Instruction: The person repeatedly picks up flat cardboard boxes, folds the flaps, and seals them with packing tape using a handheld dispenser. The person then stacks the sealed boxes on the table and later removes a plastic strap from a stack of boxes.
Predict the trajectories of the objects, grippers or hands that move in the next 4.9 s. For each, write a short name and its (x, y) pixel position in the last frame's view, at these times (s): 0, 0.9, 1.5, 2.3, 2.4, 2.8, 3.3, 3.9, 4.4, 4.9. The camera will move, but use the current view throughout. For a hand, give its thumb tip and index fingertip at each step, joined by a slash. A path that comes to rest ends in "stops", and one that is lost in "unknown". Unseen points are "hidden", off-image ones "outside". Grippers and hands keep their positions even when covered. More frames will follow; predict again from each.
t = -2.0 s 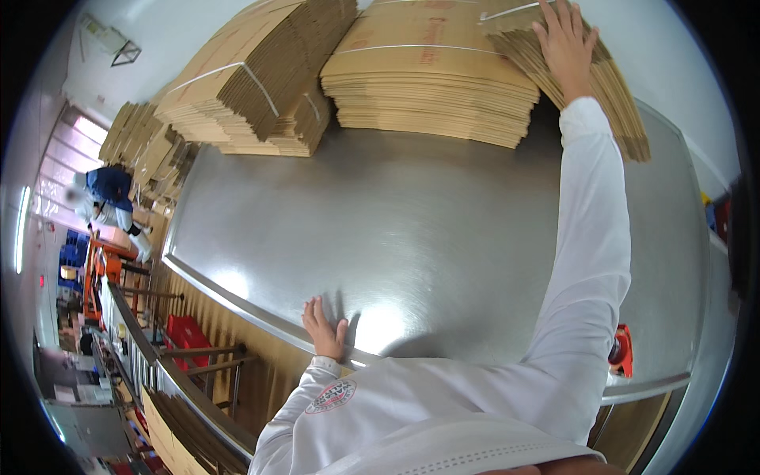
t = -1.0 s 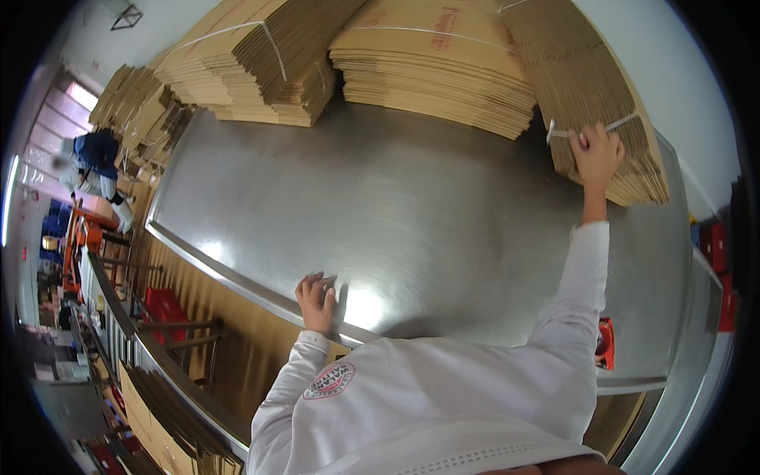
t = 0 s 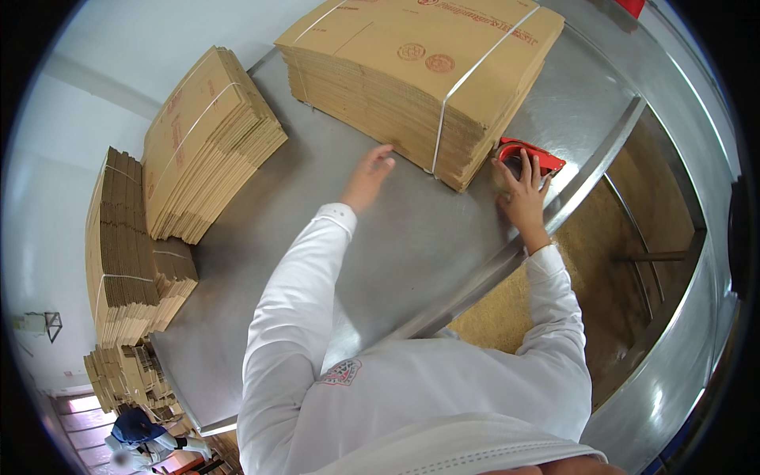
large bundle of flat printed cardboard boxes: (418, 71) (412, 81) (375, 200) (286, 271) (266, 296) (285, 263) (304, 240) (308, 237) (275, 285) (262, 293)
red tape dispenser: (528, 159) (577, 125) (581, 133) stops
white plastic strap: (481, 59) (462, 85) (397, 263) (197, 328) (192, 359) (207, 328) (257, 319) (256, 311) (211, 416) (185, 423)
white plastic strap: (318, 20) (309, 20) (298, 96) (304, 294) (278, 328) (323, 218) (356, 152) (359, 143) (232, 391) (236, 387)
left hand: (391, 160)/(390, 147) (427, 180)/(420, 179) (263, 310)/(272, 321) (207, 347)/(214, 329) (207, 348)/(218, 332) (219, 362)/(233, 342) (263, 396)/(268, 363) (265, 388)/(269, 362) (248, 369)/(261, 353) (252, 363)/(262, 345)
right hand: (506, 191)/(501, 159) (574, 114)/(578, 97) (602, 211)/(576, 190) (339, 391)/(332, 387) (416, 342)/(409, 341) (518, 190)/(499, 182) (522, 114)/(504, 118) (531, 124)/(515, 121) (301, 325)/(282, 298) (270, 400)/(258, 398)

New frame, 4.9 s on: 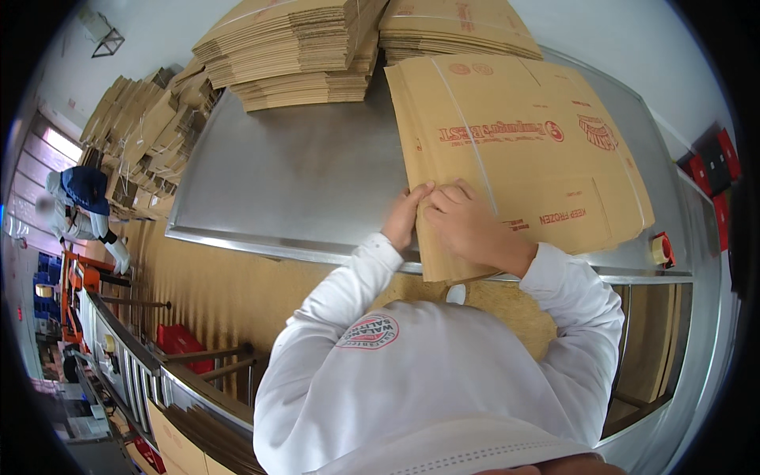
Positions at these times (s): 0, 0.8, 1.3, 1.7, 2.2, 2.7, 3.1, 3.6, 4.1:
large bundle of flat printed cardboard boxes: (528, 148) (526, 159) (537, 155) (541, 170) (534, 175) (534, 175) (534, 175) (528, 179) (515, 173)
smaller stack of flat printed cardboard boxes: hidden (378, 192) (364, 192) (310, 208) (268, 216) stops
white plastic strap: (467, 133) (467, 133) (467, 133) (467, 133) (527, 164) (475, 221) (533, 187) (492, 167) (376, 127)
left hand: (429, 185)/(433, 185) (329, 211)/(350, 212) (285, 202)/(301, 204) (189, 280)/(213, 272) (199, 287)/(214, 281) (382, 271)/(403, 247) (461, 263)/(457, 238) (425, 260)/(414, 229) (372, 293)/(374, 292)
right hand: (440, 226)/(432, 214) (442, 206)/(441, 198) (437, 150)/(433, 136) (486, 159)/(486, 138) (559, 209)/(567, 207) (453, 257)/(454, 267) (622, 223)/(631, 214) (631, 227)/(646, 218) (637, 221)/(639, 204)

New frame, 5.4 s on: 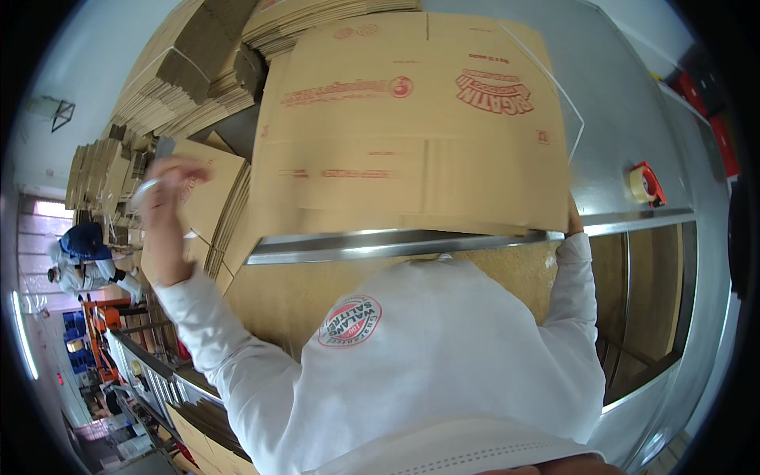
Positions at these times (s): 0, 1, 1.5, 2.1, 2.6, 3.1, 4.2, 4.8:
large bundle of flat printed cardboard boxes: (410, 131) (403, 128) (413, 134) (378, 133) stops
white plastic strap: (145, 190) (275, 173) (285, 171) (424, 68) (296, 409) (279, 390) (194, 365) (312, 295)
white plastic strap: (568, 101) (578, 27) hidden hidden (306, 387) (280, 385) (215, 373) (315, 290)
left hand: (177, 168)/(193, 170) (386, 184)/(393, 174) (382, 194)/(392, 183) (460, 90)/(504, 86) (276, 441)/(301, 423) (203, 420)/(210, 406) (196, 415)/(199, 412) (316, 301)/(299, 250)

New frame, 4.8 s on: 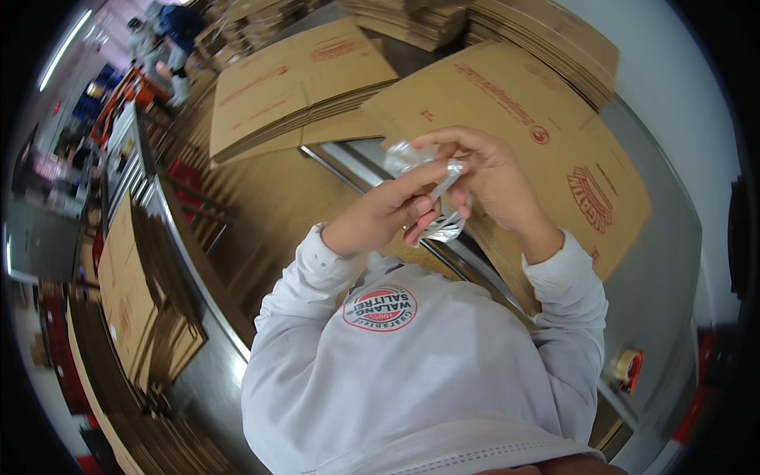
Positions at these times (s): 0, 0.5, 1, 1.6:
white plastic strap: (437, 196) (424, 154) (529, 154) (626, 326)
white plastic strap: (437, 196) (424, 154) (529, 154) (626, 326)
left hand: (430, 204)/(453, 161) (403, 139)/(413, 107) (458, 131)/(466, 121) (231, 134)/(217, 135)
right hand: (443, 162)/(419, 142) (433, 155)/(432, 149) (568, 181)/(568, 167) (627, 336)/(630, 328)

